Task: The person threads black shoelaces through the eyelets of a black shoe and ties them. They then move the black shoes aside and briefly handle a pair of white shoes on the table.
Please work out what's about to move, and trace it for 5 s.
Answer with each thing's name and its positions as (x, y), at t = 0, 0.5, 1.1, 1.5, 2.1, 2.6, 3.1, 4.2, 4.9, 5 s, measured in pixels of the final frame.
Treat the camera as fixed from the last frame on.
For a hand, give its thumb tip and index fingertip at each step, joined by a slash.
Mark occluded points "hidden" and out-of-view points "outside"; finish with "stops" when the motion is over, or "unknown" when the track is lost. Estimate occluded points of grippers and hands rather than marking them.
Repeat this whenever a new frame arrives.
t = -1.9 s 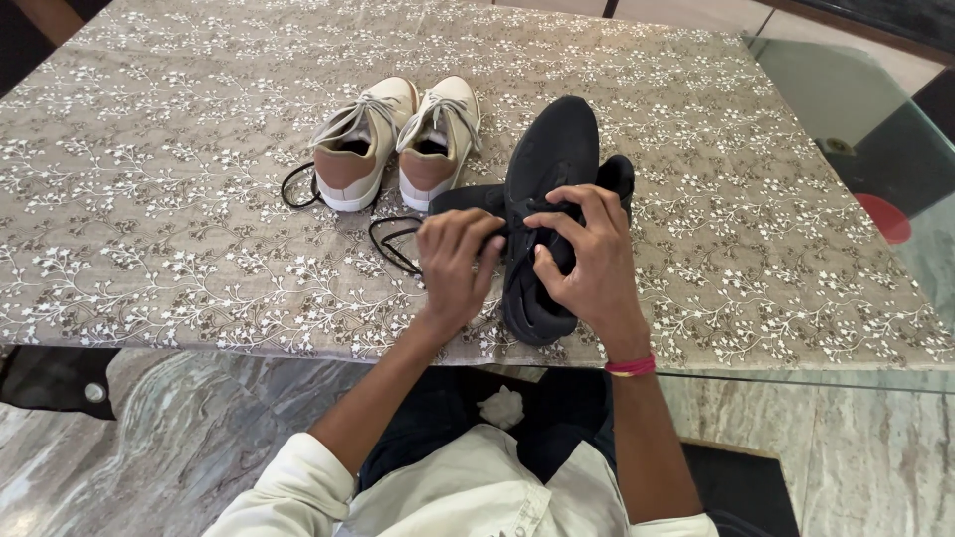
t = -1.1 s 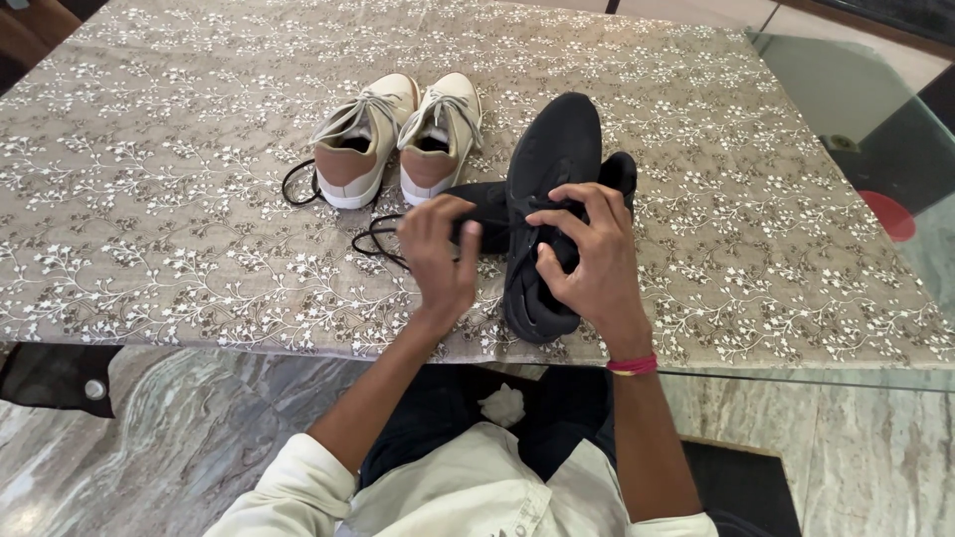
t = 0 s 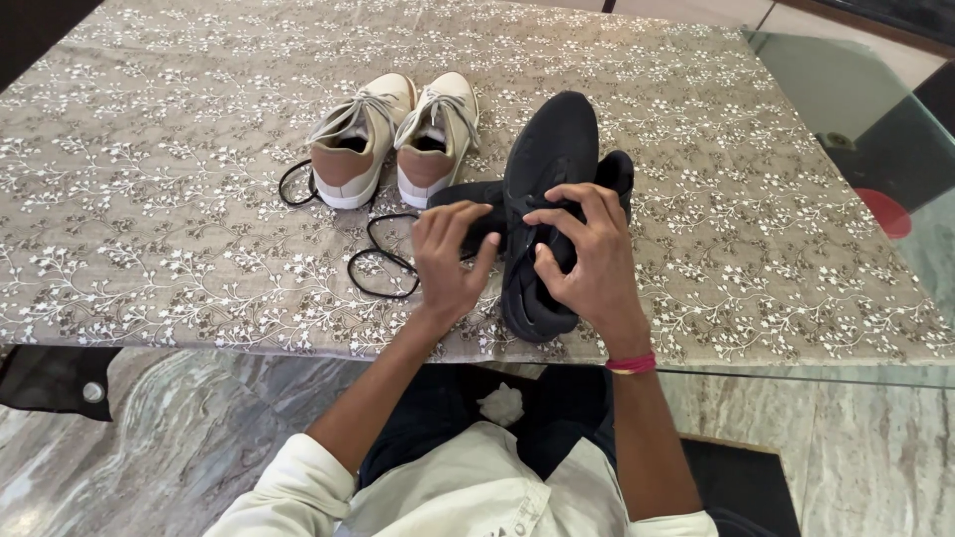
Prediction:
black shoelace: (379, 251) (379, 250) (379, 250) (441, 295) (371, 247) (386, 276) (398, 277) (432, 272) stops
left hand: (492, 233)/(483, 215) (482, 226)/(481, 228) (496, 232)/(484, 252) (393, 198)/(407, 189) (202, 220)/(229, 213) (234, 187)/(252, 195) (505, 217)/(517, 232) (580, 234)/(570, 219) stops
right hand: (542, 250)/(535, 224) (541, 250)/(531, 221) (543, 249)/(534, 221) (545, 248)/(535, 221) (547, 249)/(538, 223) (531, 249)/(542, 202) (568, 259)/(583, 209) (597, 236)/(597, 222) stops

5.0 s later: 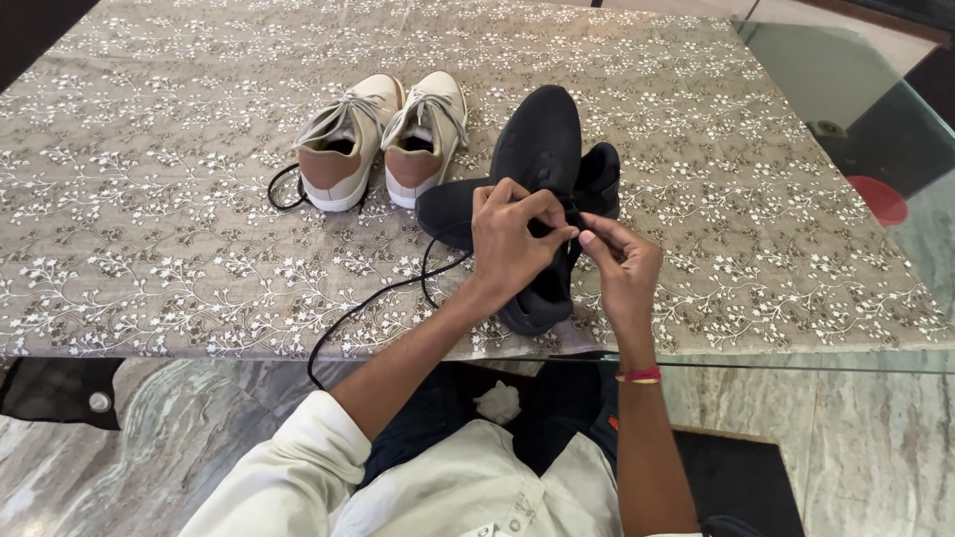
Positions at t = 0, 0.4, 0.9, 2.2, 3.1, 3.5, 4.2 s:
black shoelace: (424, 276) (423, 278) (424, 278) (544, 208) stops
left hand: (572, 232)/(556, 222) (572, 228)/(557, 223) (561, 226)/(551, 215) (513, 216)/(504, 206) (515, 216)/(512, 210) stops
right hand: (582, 232)/(584, 215) (582, 228)/(581, 213) (597, 218)/(590, 216) (588, 220)/(583, 216) (609, 223)/(600, 229) (569, 237)/(573, 227) (574, 240)/(574, 224)

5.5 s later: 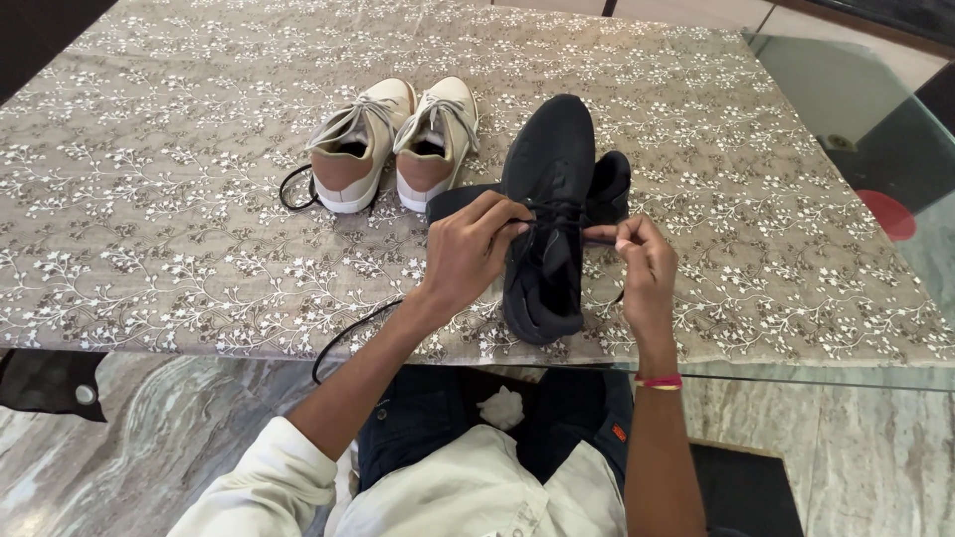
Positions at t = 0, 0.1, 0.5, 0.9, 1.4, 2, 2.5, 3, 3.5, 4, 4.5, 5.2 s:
right hand: (618, 237)/(614, 244) (605, 239)/(601, 232) (603, 239)/(597, 249) (584, 237)/(583, 230) (597, 235)/(591, 228) (607, 237)/(600, 245) (590, 235)/(585, 236) (586, 238)/(585, 230) (607, 236)/(602, 246) (606, 237)/(602, 248) (595, 238)/(590, 242) (614, 234)/(608, 248)

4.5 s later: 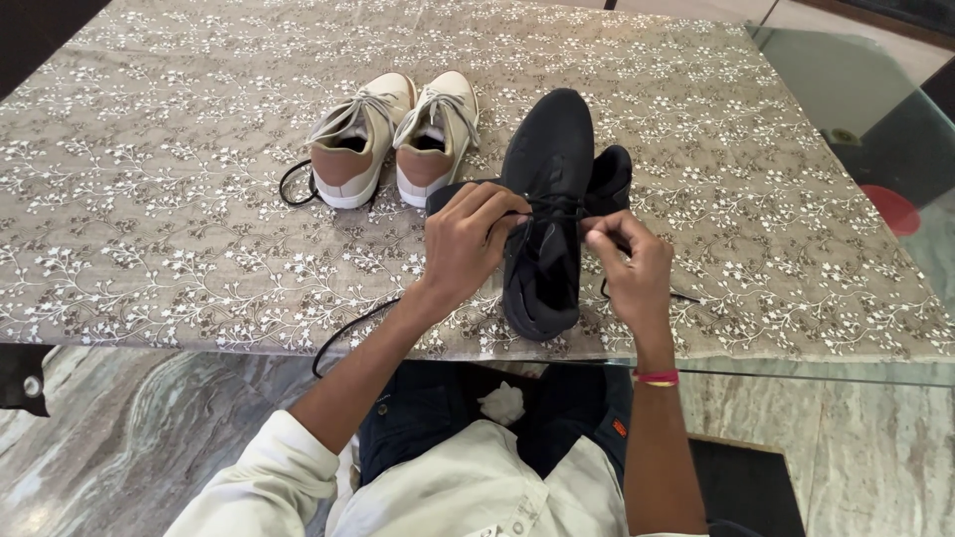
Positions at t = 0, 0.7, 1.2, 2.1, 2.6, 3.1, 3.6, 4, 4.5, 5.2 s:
black shoelace: (557, 209) (555, 212) (555, 210) (578, 230) (609, 239) (601, 242) (552, 213) (534, 223) (535, 232) (517, 231)
left hand: (521, 213)/(520, 208) (526, 218)/(521, 213) (527, 221)/(525, 213) (534, 239)/(516, 232) (520, 238)/(508, 236) (558, 264)/(565, 248) (549, 248)/(546, 243) (536, 235)/(527, 224) (523, 244)/(512, 232) (501, 239)/(504, 234)
right hand: (595, 233)/(591, 236) (615, 228)/(609, 243) (581, 231)/(584, 229) (661, 246)/(663, 251) (900, 280)/(899, 286) (741, 244)/(761, 199) (598, 203)/(610, 186) (547, 236)/(548, 215) (547, 236)/(553, 231) (524, 239)/(529, 232)

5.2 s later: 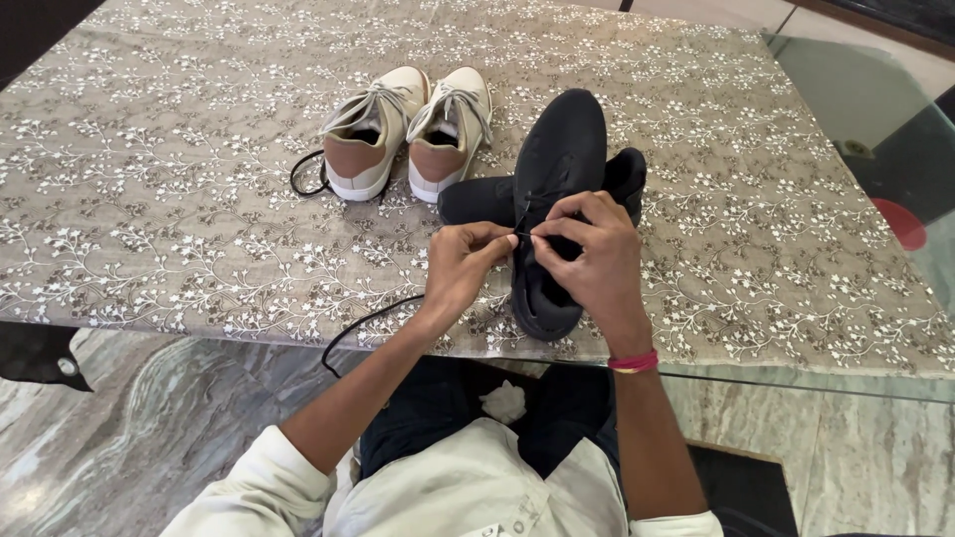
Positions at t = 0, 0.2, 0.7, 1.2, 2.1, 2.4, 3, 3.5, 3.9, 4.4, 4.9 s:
black shoelace: (528, 231) (527, 233) (521, 232) (494, 225) (480, 221) (443, 216) (443, 224) (470, 264) (491, 260) (444, 228) (413, 212)
left hand: (511, 238)/(514, 234) (511, 238)/(514, 232) (508, 222)/(513, 229) (441, 200)/(456, 212) (432, 203)/(432, 206) (338, 195)/(342, 200) (312, 206)/(309, 206) (455, 233)/(450, 213) (508, 241)/(514, 239) (416, 209)/(417, 218) (236, 177)/(214, 173)
right hand: (535, 239)/(541, 232) (533, 240)/(540, 236) (524, 243)/(535, 232) (528, 244)/(526, 226) (530, 244)/(531, 226) (533, 243)/(534, 225) (533, 243)/(535, 226) (531, 247)/(550, 201) (532, 248)/(556, 206) (536, 249)/(559, 211) (542, 248)/(574, 199)

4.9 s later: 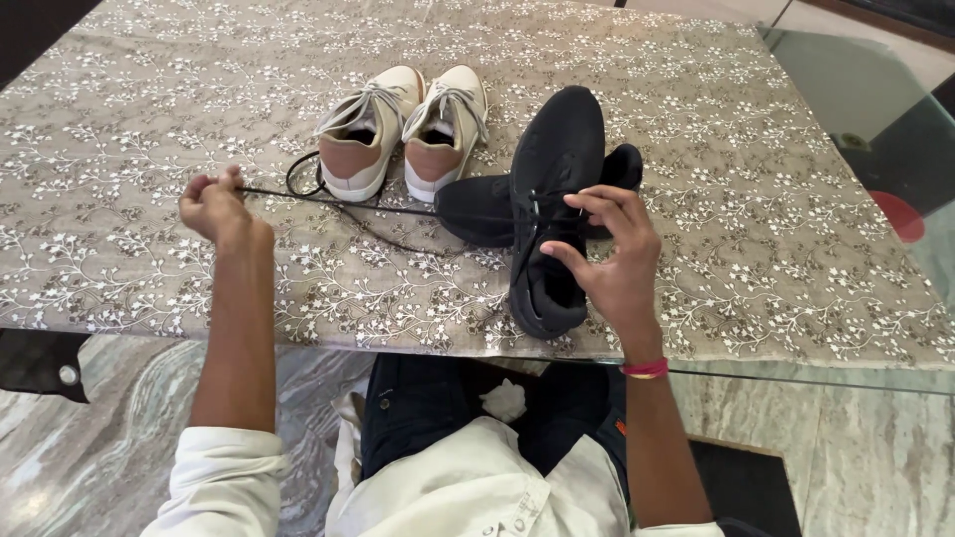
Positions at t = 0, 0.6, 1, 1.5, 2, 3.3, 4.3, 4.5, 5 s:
black shoelace: (410, 212) (494, 232) (507, 227) (535, 229) (538, 231) (450, 245) stops
left hand: (232, 178)/(210, 174) (468, 242)/(454, 236) (485, 239)/(477, 226) (527, 235)/(529, 211) (545, 239)/(537, 234) (572, 246)/(567, 239) (578, 249)/(568, 240) (569, 248)/(555, 242) (564, 246)/(549, 233)
right hand: (538, 246)/(570, 197) (567, 215)/(557, 203) (547, 241)/(542, 223) (548, 242)/(557, 221) (546, 246)/(561, 221) (588, 245)/(622, 217) (598, 236)/(593, 238) (617, 231)/(606, 236) (594, 246)/(597, 231)

